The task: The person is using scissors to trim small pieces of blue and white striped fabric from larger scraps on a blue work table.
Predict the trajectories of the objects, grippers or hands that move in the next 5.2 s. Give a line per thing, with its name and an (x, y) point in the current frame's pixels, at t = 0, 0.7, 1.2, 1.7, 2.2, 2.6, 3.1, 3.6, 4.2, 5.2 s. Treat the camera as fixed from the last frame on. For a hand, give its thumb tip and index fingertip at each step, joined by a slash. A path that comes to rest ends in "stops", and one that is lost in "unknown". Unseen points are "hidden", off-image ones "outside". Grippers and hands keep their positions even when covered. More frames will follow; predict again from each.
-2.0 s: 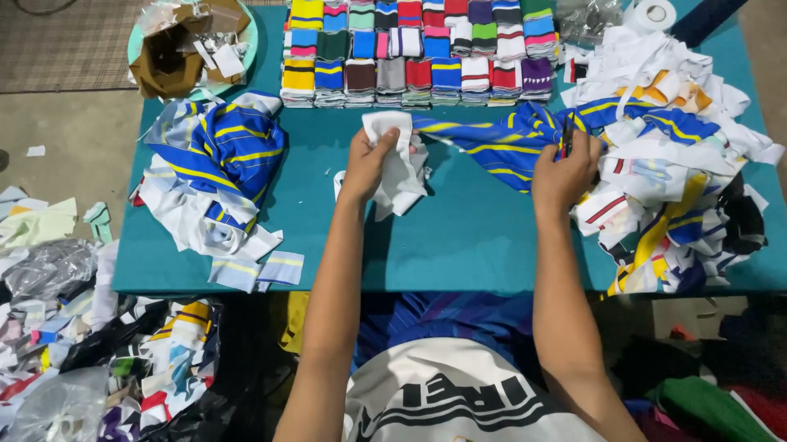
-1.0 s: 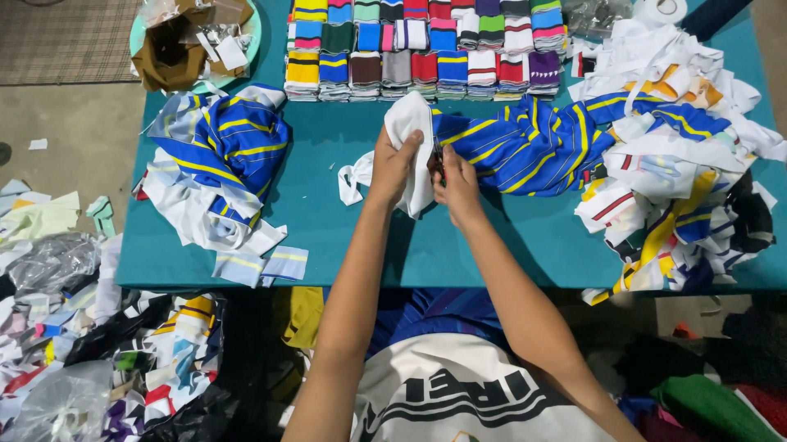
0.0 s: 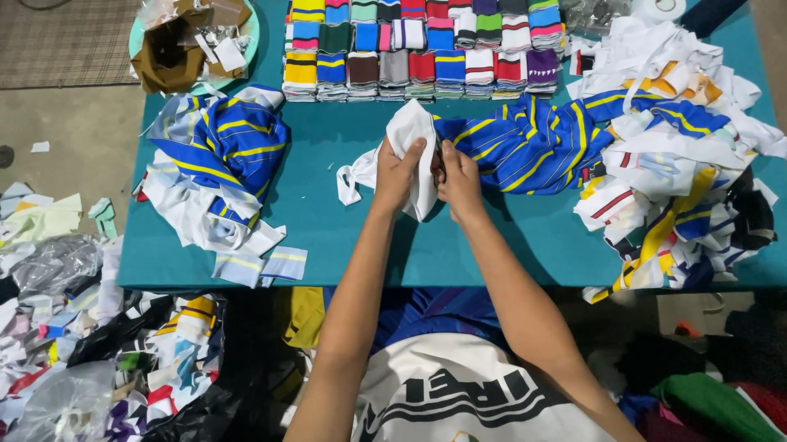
small red-handled thread scissors: (439, 160) (526, 143) (455, 169) (439, 181) (442, 168) (436, 170) (437, 164) (439, 161) (440, 158) (441, 152)
left hand: (423, 136)/(415, 127) (403, 138)/(395, 109) (424, 133)/(410, 92) (404, 132)/(392, 91) (414, 138)/(398, 116) (412, 135)/(408, 108) (419, 144)/(412, 114) (426, 146)/(418, 114) (433, 150)/(425, 113) (436, 155)/(430, 117)
right hand: (446, 141)/(435, 168) (523, 149)/(532, 136) (465, 158)/(442, 176) (441, 160)/(428, 189) (446, 148)/(432, 173) (440, 152)/(425, 177) (437, 146)/(427, 171) (438, 143)/(431, 170) (441, 140)/(436, 168) (442, 137)/(442, 167)

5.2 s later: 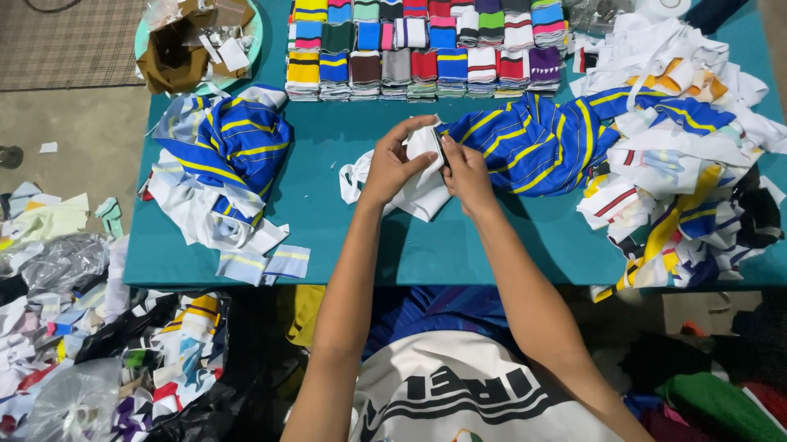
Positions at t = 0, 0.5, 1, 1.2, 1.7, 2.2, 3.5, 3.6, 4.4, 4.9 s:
blue and yellow striped fabric with white edge: (502, 142) (502, 143) (483, 141) (489, 150) (506, 151) (461, 161) (478, 153) (472, 160) (486, 168) (468, 184)
small red-handled thread scissors: (443, 151) (445, 153) (512, 154) (534, 156) (571, 156) (507, 148) (485, 153) (477, 169) (488, 188) (480, 187)
left hand: (437, 154)/(431, 116) (439, 157)/(433, 117) (412, 148)/(410, 134) (421, 144)/(410, 153) (464, 165)/(464, 155) (369, 151)/(383, 152) (485, 232)/(497, 206) (486, 236)/(501, 215) (424, 115)/(431, 107) (435, 177)/(436, 172)
right hand: (444, 135)/(443, 166) (447, 133)/(446, 166) (488, 151)/(510, 145) (521, 169)/(539, 155) (542, 160)/(577, 146) (492, 160)/(487, 148) (465, 159)/(473, 175) (458, 182)/(460, 184) (465, 222)/(458, 209) (476, 197)/(474, 193)

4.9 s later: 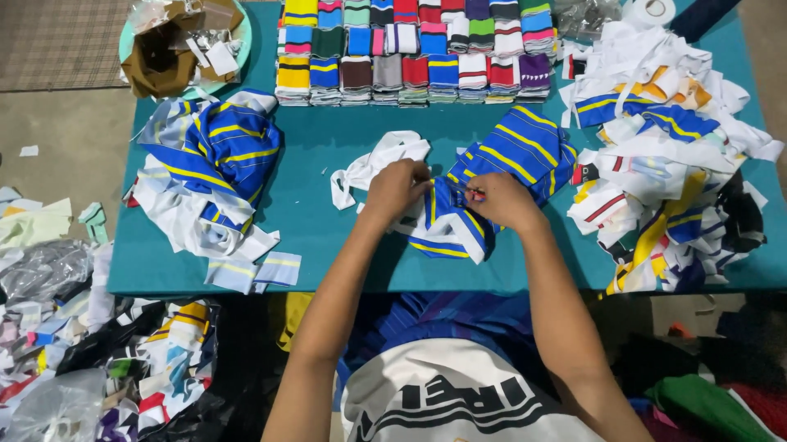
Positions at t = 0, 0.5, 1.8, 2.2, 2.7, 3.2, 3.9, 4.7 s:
blue and yellow striped fabric with white edge: (461, 190) (458, 171) (467, 168) (457, 157) (459, 146) (459, 145) (468, 143) (461, 141)
small red-handled thread scissors: (473, 194) (549, 152) (498, 188) (497, 194) (533, 135) (490, 154) (457, 165) (480, 150)
left hand: (429, 184)/(429, 179) (411, 147)/(392, 158) (422, 167)/(415, 178) (379, 142)/(383, 144) (407, 132)/(397, 142) (430, 160)/(423, 165) (423, 161)/(436, 153) (418, 156)/(425, 143)
right hand: (469, 203)/(467, 199) (520, 158)/(555, 136) (484, 196)/(484, 191) (490, 204)/(484, 190) (517, 137)/(535, 117) (492, 165)/(494, 148) (447, 175)/(439, 151) (482, 158)/(480, 146)

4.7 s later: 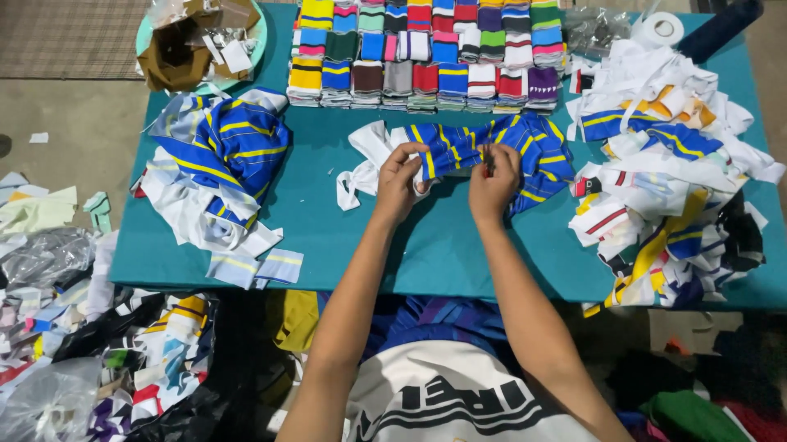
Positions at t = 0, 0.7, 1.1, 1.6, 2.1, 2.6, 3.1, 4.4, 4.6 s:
blue and yellow striped fabric with white edge: (465, 147) (467, 155) (471, 154) (483, 144) (480, 144) (479, 144) (474, 145) stops
small red-handled thread scissors: (483, 157) (530, 167) (576, 113) (491, 164) (481, 163) (497, 173) (492, 172) (444, 173) (443, 176)
left hand: (422, 160)/(429, 147) (413, 164)/(425, 143) (423, 174)/(429, 152) (456, 171)/(459, 137) (446, 167)/(448, 145) (450, 167)/(453, 144) (450, 168)/(448, 123) (433, 170)/(420, 123) (435, 171)/(421, 123)
right hand: (485, 165)/(483, 153) (506, 180)/(529, 158) (561, 142)/(584, 116) (464, 161)/(470, 152) (455, 160)/(461, 149) (472, 164)/(473, 159) (477, 167)/(480, 158) (450, 173)/(445, 209) (447, 169)/(442, 204)

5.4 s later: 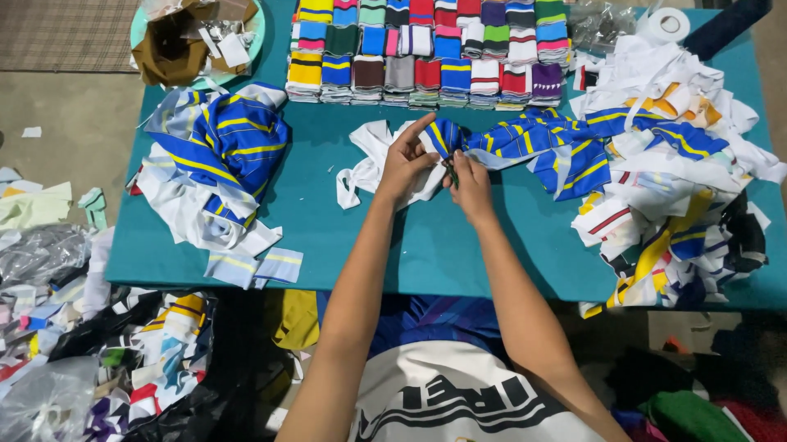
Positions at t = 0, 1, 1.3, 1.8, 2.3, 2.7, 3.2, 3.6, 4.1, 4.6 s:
left hand: (439, 158)/(428, 113) (441, 163)/(427, 111) (439, 164)/(426, 112) (440, 166)/(427, 114) (439, 168)/(427, 115) (436, 168)/(424, 115) (440, 170)/(428, 115) (441, 168)/(428, 113) (441, 171)/(428, 116) (447, 175)/(435, 119)
right hand: (457, 150)/(449, 180) (446, 155)/(450, 189) stops

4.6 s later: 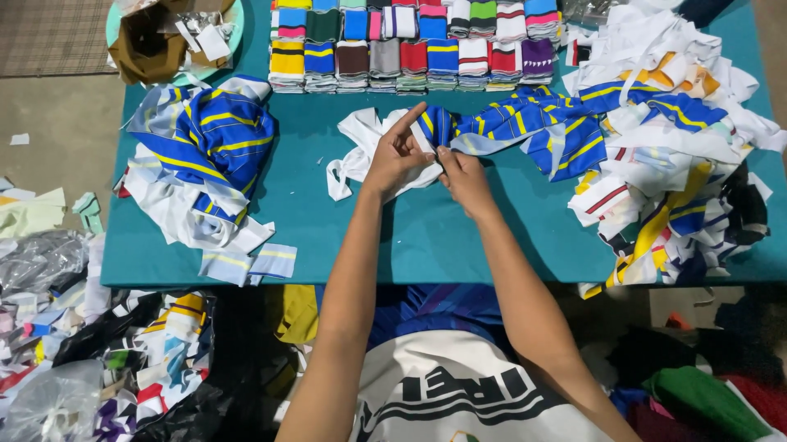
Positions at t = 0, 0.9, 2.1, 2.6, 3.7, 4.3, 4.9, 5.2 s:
small red-handled thread scissors: (440, 161) (442, 160) (441, 162) (440, 161) (441, 158) (439, 155) (458, 155) (482, 143)
left hand: (437, 161)/(423, 104) (432, 154)/(422, 112) (434, 165)/(424, 110) (438, 167)/(428, 112) (439, 173)/(431, 115) (441, 179)/(436, 119) (439, 169)/(434, 117) (432, 133)/(437, 106)
right hand: (440, 145)/(443, 181) (444, 148)/(448, 186) (442, 152)/(447, 186) (443, 152)/(447, 188) (444, 148)/(447, 185) (446, 146)/(447, 183) (459, 153)/(456, 179) (460, 157)/(474, 122)

